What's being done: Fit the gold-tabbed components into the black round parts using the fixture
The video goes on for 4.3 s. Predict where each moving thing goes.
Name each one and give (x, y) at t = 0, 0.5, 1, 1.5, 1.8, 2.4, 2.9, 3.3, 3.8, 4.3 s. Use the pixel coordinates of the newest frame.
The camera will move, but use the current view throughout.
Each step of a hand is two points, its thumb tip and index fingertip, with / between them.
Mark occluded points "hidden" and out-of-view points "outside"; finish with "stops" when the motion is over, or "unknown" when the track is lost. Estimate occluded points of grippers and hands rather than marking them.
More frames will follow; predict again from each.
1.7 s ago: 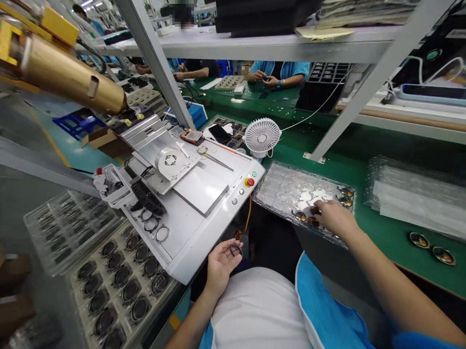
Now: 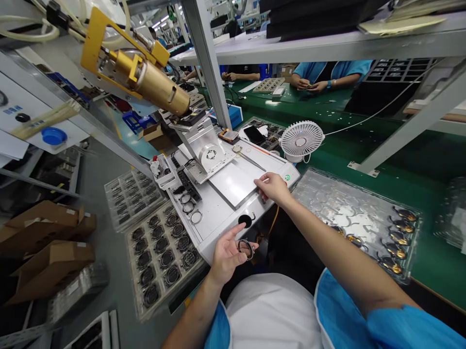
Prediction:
black round ring housing: (245, 249) (264, 258) (264, 262) (250, 244) (251, 247) (252, 248) (251, 247) (251, 246) (243, 239) (247, 239)
round gold-tabbed component: (245, 221) (257, 219) (263, 224) (260, 238) (252, 245) (254, 246) (253, 244) (252, 243) (242, 238) (245, 238)
left hand: (244, 257)/(244, 225) (273, 272)/(261, 231) (270, 275)/(268, 240) (255, 260)/(247, 234) (257, 265)/(247, 236) (257, 263)/(245, 237) (256, 261)/(243, 235) (257, 261)/(245, 238) (248, 250)/(240, 229) (254, 248)/(240, 223)
right hand: (252, 179)/(260, 179) (253, 226)/(250, 222) (258, 232)/(260, 228) (255, 239)/(263, 242) (249, 249)/(262, 242) (251, 250)/(259, 239) (243, 246)/(257, 238) (244, 247)/(259, 245) (252, 177)/(264, 183) (253, 180)/(264, 185)

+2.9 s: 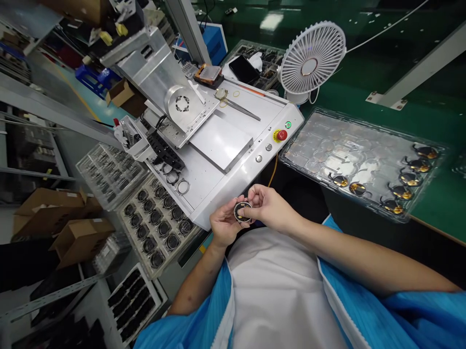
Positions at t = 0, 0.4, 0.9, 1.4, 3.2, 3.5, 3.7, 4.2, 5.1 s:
black round ring housing: (243, 212) (244, 211) (233, 206) (239, 204) (453, 180) hidden hidden hidden hidden
black round ring housing: hidden hidden hidden (145, 37) (145, 37) (145, 37) (145, 37) (145, 37) outside
black round ring housing: (142, 196) (142, 196) (142, 196) (142, 196) (142, 196) (142, 196) (140, 197) (135, 200) (112, 76)
round gold-tabbed component: (243, 212) (244, 211) (233, 206) (239, 204) (453, 180) hidden hidden hidden hidden
left hand: (250, 224)/(234, 201) (252, 223)/(237, 203) (240, 215)/(230, 195) (248, 211)/(230, 189) (242, 213)/(240, 205) (201, 212)/(200, 207) (151, 204)/(154, 196) (139, 203)/(143, 206) (110, 39)/(117, 61)
right hand: (234, 214)/(250, 202) (235, 215)/(252, 209) (240, 130)/(256, 136) (241, 133)/(256, 139) (398, 162)/(407, 169) unknown

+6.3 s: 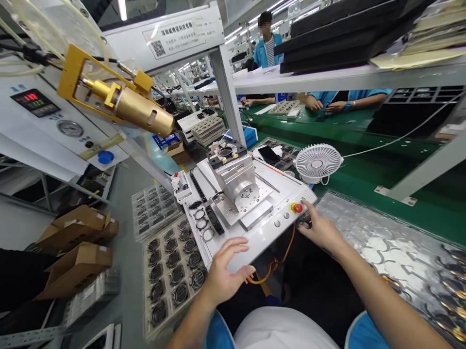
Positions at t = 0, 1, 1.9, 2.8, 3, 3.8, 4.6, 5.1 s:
black round ring housing: (304, 225) (271, 275) (265, 281) (255, 279) (259, 285) (276, 293) (260, 269) (260, 272)
round gold-tabbed component: (391, 282) (363, 259) (269, 246) (256, 244) (250, 245) (275, 251) (271, 267) (261, 274)
left hand: (253, 268)/(251, 250) (275, 283)/(271, 265) (261, 293)/(268, 252) (253, 294)/(254, 247) (269, 306)/(250, 248) (285, 318)/(277, 269) (264, 288)/(257, 257) (265, 293)/(255, 259)
right hand: (301, 224)/(303, 201) (365, 264)/(361, 253) (277, 248)/(270, 239) (265, 199)/(277, 199) unknown

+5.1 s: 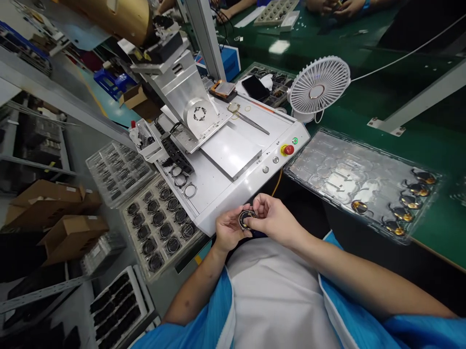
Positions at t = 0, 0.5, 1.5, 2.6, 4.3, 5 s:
black round ring housing: (247, 219) (248, 222) (232, 206) (243, 208) hidden hidden
black round ring housing: hidden hidden hidden (163, 53) (163, 53) outside
black round ring housing: (153, 206) (153, 206) (153, 206) (153, 206) (135, 217) (121, 127)
round gold-tabbed component: (247, 219) (248, 222) (232, 206) (243, 208) hidden hidden
left hand: (252, 236)/(241, 208) (255, 239)/(242, 209) (234, 214)/(226, 197) (248, 217)/(235, 195) (143, 212)/(148, 216) (140, 140)/(149, 140)
right hand: (245, 222)/(256, 210) (245, 222)/(254, 209) (239, 174)/(253, 173) (237, 208)/(249, 210) unknown

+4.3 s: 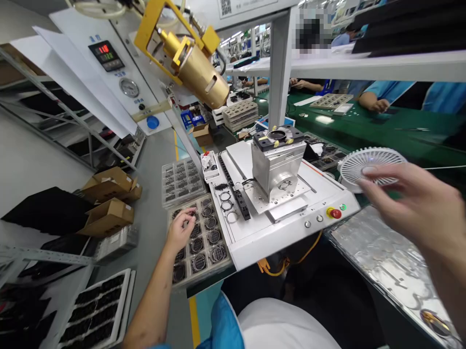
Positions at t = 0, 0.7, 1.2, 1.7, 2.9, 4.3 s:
black round ring housing: (277, 135) (298, 115) (349, 202) (335, 231) (291, 271) (288, 279)
black round ring housing: (187, 219) (238, 163) (282, 134) (286, 130) hidden hidden
round gold-tabbed component: (435, 323) (435, 323) (435, 323) (435, 323) (444, 311) (302, 247)
left hand: (194, 217)/(194, 222) (243, 173)/(244, 173) (306, 158)/(286, 138) (290, 203)/(286, 176) (296, 280)/(293, 261) (291, 301)/(294, 251)

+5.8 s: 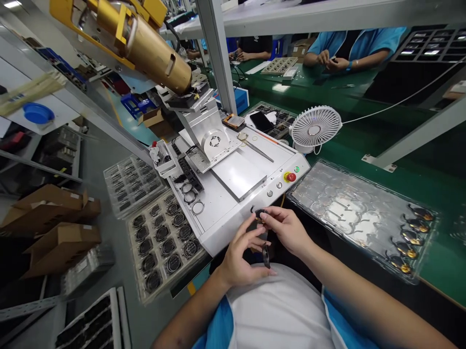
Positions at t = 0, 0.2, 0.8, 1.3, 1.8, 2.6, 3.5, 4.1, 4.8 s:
black round ring housing: (266, 256) (263, 254) (253, 239) (250, 240) (251, 242) (250, 239) (241, 232) (245, 230) (289, 220)
round gold-tabbed component: (260, 214) (261, 215) (265, 224) (250, 240) (251, 242) (250, 239) (241, 232) (245, 230) (289, 220)
left hand: (275, 276)/(263, 226) (272, 277)/(259, 227) (261, 258)/(253, 227) (255, 260)/(245, 231) (255, 261)/(244, 231) (257, 255)/(247, 231) (252, 245)/(236, 218) (253, 240)/(241, 217) (258, 248)/(248, 223)
right hand: (258, 215)/(255, 216) (258, 217)/(259, 218) (261, 224)/(266, 226) (249, 245)/(262, 235) (250, 244)/(260, 234) (244, 242)/(256, 239) (258, 172)/(271, 179) (242, 231)/(255, 234) (288, 221)/(295, 223)

